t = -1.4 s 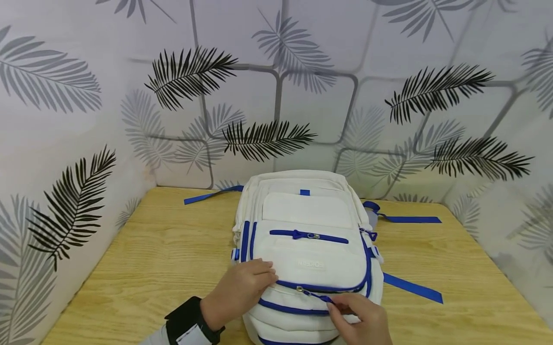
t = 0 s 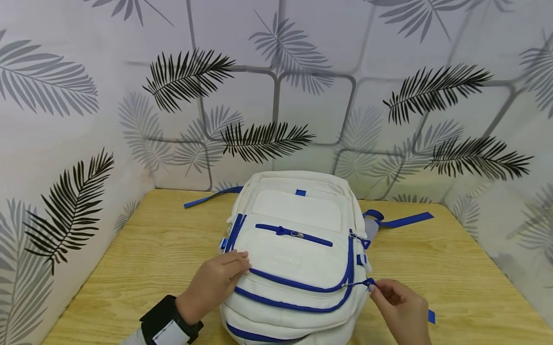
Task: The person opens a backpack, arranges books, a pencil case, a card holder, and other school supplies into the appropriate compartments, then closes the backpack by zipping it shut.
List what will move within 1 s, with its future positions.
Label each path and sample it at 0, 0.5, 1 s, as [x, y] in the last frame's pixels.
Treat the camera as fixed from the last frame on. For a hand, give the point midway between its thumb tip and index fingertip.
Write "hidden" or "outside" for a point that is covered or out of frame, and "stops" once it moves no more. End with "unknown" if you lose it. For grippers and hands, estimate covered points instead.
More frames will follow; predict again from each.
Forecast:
right hand: [366, 276] [366, 259] [362, 237]

